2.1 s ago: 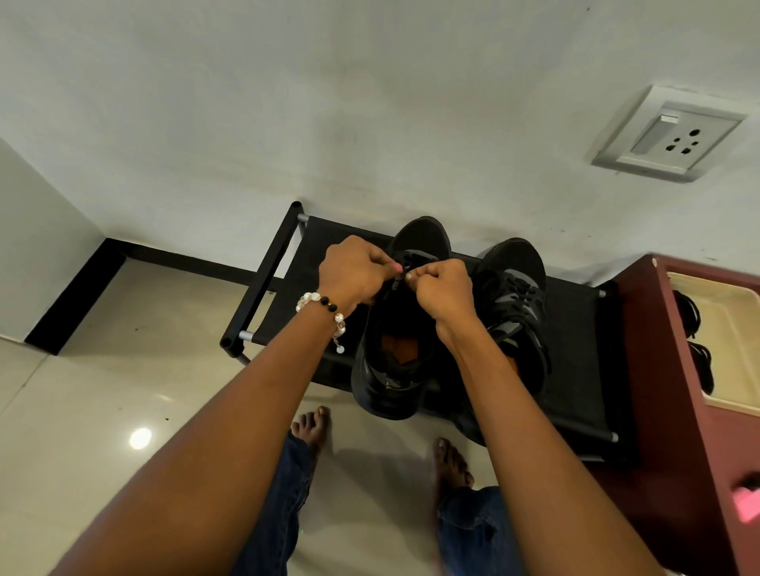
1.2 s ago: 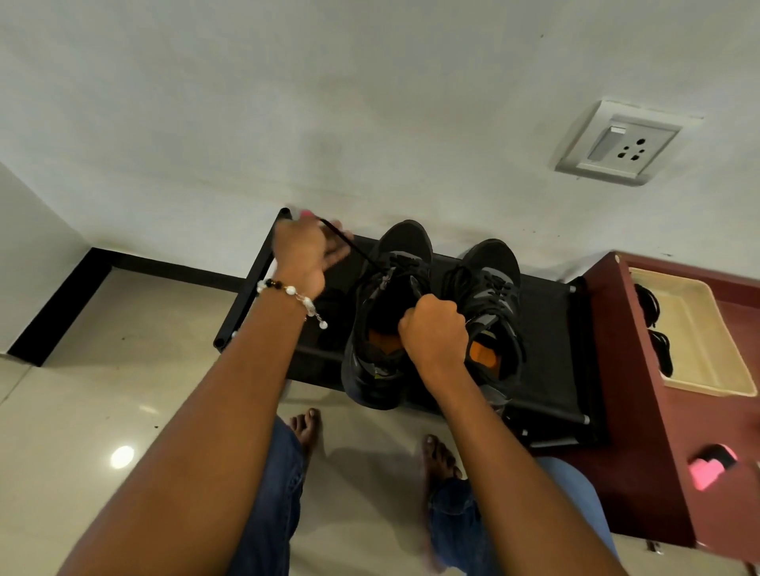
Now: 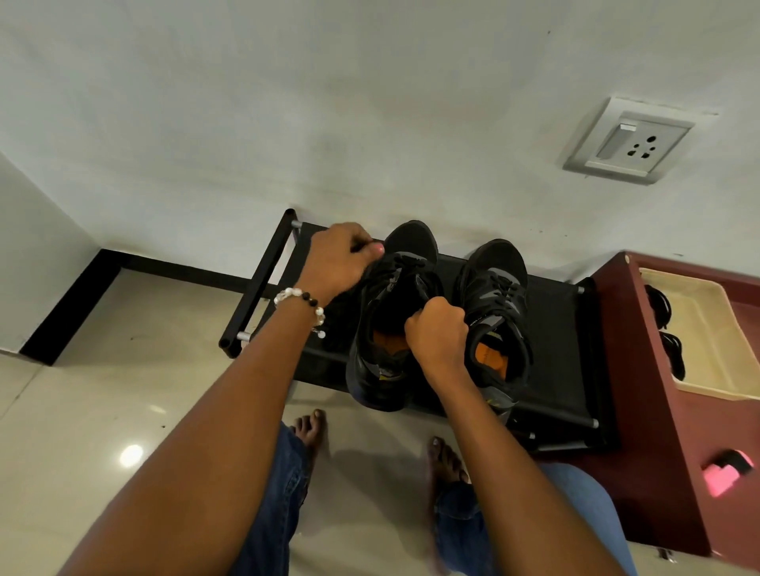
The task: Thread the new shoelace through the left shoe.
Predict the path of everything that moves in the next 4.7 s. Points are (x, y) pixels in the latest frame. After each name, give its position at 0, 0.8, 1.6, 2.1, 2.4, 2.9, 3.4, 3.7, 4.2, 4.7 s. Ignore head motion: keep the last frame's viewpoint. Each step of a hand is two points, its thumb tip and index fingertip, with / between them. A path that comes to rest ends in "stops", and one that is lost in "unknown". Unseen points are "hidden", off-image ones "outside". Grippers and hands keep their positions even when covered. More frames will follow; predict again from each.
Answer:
black shoelace: (370, 264) (341, 253) (355, 238) (352, 291) (365, 282) (367, 274) (378, 266) (390, 271) (364, 221) (377, 223)
left hand: (382, 246)/(376, 250) (310, 187)/(311, 203) (338, 223)/(346, 226) (344, 287)/(320, 287) (336, 274)/(317, 238) (335, 250)/(354, 242) (377, 252)/(378, 250) (384, 262)/(377, 273) (362, 162)/(379, 158) (343, 174)/(359, 159)
right hand: (425, 314)/(426, 325) (424, 315)/(423, 326) (424, 318)/(423, 328) (426, 318)/(424, 327) (428, 318)/(426, 327) (426, 318)/(425, 324) (424, 317)/(425, 324) (425, 317)/(425, 324) (408, 298)/(424, 310) (393, 264)/(387, 263)

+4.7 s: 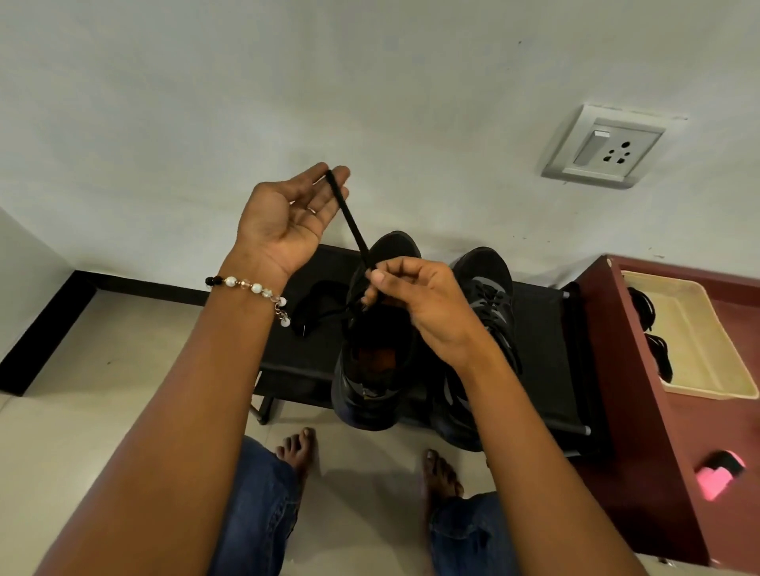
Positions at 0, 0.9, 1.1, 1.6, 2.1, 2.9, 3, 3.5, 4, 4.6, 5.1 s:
black shoelace: (356, 238) (383, 251) (376, 254) (414, 276) (398, 288) (406, 290) (405, 291) (416, 292) (447, 286) (450, 268) (414, 300)
left hand: (318, 188)/(335, 172) (347, 224)/(354, 228) (319, 225)/(325, 224) (412, 277)/(419, 261) (391, 284)/(387, 288) (395, 287)/(395, 296) (397, 287)/(397, 295) (397, 317)/(372, 266) (368, 322)/(333, 312) (366, 320)/(349, 317) (365, 318)/(346, 312)
right hand: (374, 279)/(367, 278) (426, 269)/(421, 282) (434, 274)/(427, 281) (416, 267)/(419, 277) (396, 302)/(412, 307) (415, 293)/(408, 307) (418, 294)/(410, 300) (439, 284)/(430, 300) (497, 270)/(490, 266) (476, 258)/(470, 261) (419, 306)/(417, 296)

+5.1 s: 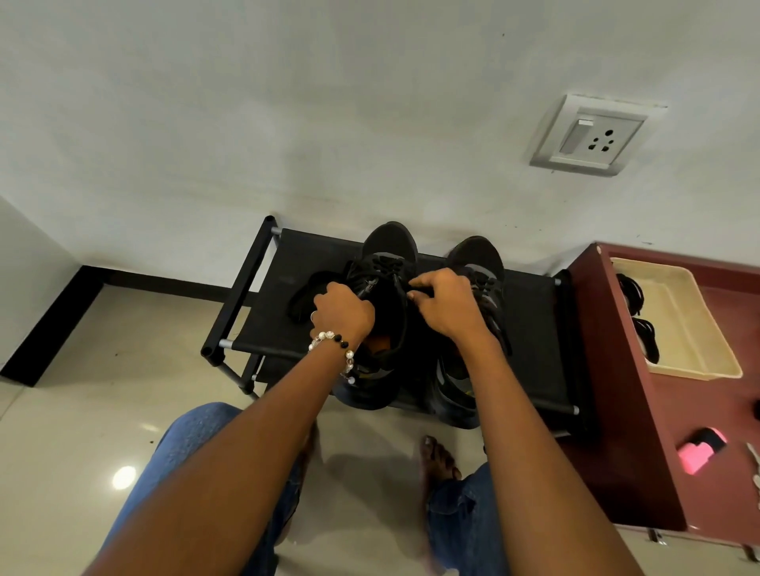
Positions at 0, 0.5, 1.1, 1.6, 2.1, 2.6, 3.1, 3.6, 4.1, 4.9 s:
black shoelace: (407, 286) (462, 248) (425, 255) (436, 262) (418, 263) (398, 263) (386, 274) (380, 274) (372, 276) (370, 277)
left hand: (360, 304)/(343, 299) (362, 304)/(343, 297) (364, 302)/(348, 294) (364, 303)/(346, 294) (386, 305)/(344, 278) (378, 268)/(376, 261) (383, 289)/(366, 276) (377, 291)/(367, 275) (366, 284)/(365, 272) (365, 272)/(363, 274)
right hand: (412, 291)/(410, 282) (497, 216)/(489, 219) (435, 250)/(424, 258) (450, 268)/(451, 274) (425, 255)/(412, 232) (430, 268)/(433, 231) (400, 343)/(384, 325) (387, 274)/(386, 272) (380, 285)/(377, 287) (373, 279)/(378, 278)

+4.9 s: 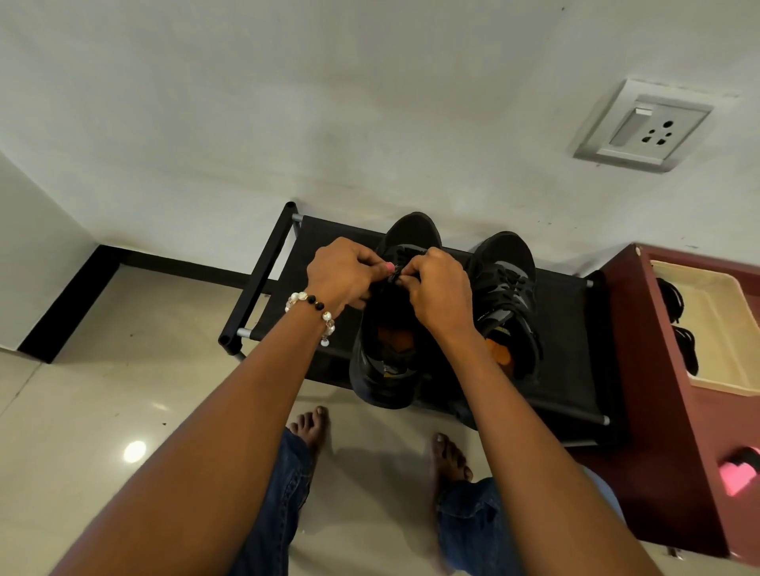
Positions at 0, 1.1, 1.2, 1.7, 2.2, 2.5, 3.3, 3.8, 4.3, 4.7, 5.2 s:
black shoelace: (397, 271) (401, 272) (400, 272) (351, 243) (375, 280) (341, 229) (367, 246) (348, 245) (376, 266) (363, 283) (385, 271)
left hand: (392, 265)/(390, 268) (391, 269)/(394, 267) (390, 267)/(392, 267) (287, 195)/(299, 196) (378, 265)/(379, 270) (295, 186)/(293, 184) (354, 234)/(365, 247) (361, 200)/(353, 211) (368, 250)/(371, 269) (350, 275)/(323, 275) (381, 260)/(366, 275)
right hand: (399, 273)/(403, 272) (432, 295)/(436, 298) (431, 299)/(437, 300) (431, 299)/(438, 301) (434, 296)/(439, 307) (434, 297)/(437, 309) (436, 298)/(438, 310) stops

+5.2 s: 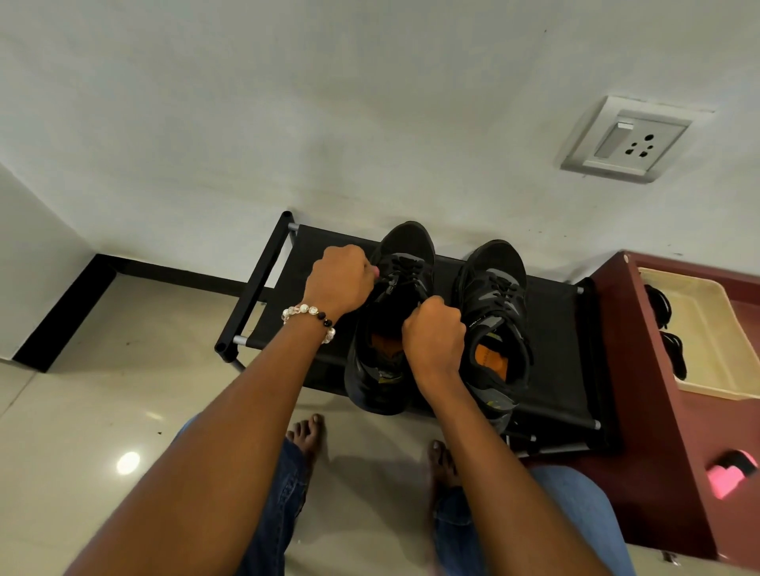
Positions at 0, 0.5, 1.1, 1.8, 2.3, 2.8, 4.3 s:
black shoelace: (379, 279) (356, 241) (357, 236) (412, 258) (414, 258) (428, 272) (420, 284)
left hand: (375, 268)/(361, 283) (355, 203)/(362, 209) (316, 190)/(321, 170) (402, 261)/(409, 261) (398, 253)/(405, 217) (421, 276)/(429, 259) (413, 283)/(410, 284)
right hand: (431, 308)/(430, 314) (404, 290)/(420, 301) (370, 287)/(369, 302) (425, 261)/(414, 277) (440, 263)/(428, 272) (432, 268)/(433, 270) (426, 282)/(420, 296)

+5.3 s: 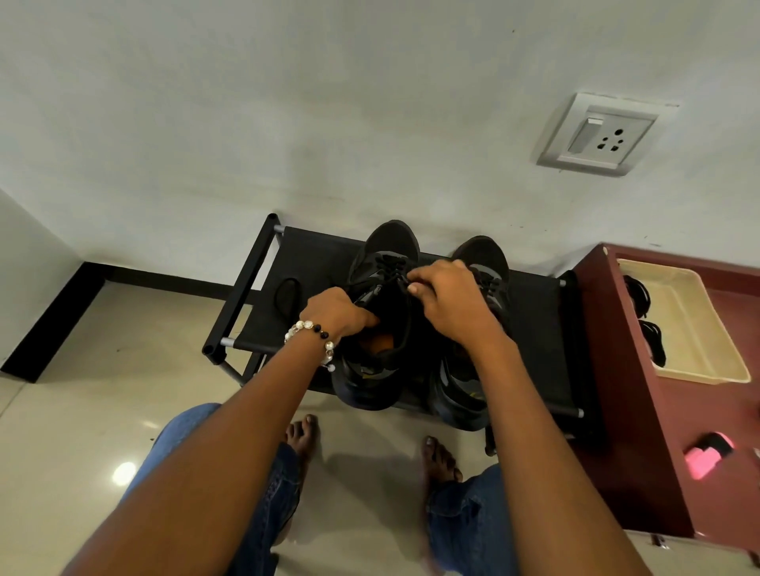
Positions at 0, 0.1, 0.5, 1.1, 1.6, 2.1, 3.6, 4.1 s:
black shoelace: (404, 278) (413, 287) (455, 251) (417, 277) (443, 253) (422, 276) (423, 274) (417, 269)
left hand: (380, 318)/(354, 314) (382, 320)/(354, 316) (380, 314)/(352, 317) (358, 305)/(353, 311) (359, 306)/(347, 308) (360, 301)/(344, 293) (361, 300)/(343, 291) (374, 308)/(352, 278)
right hand: (415, 284)/(411, 276) (425, 288)/(417, 285) (474, 237)/(475, 237) (421, 279)/(425, 287) (428, 249)/(441, 251) (422, 267)/(419, 278) (404, 279)/(402, 292) (473, 262)/(457, 225)

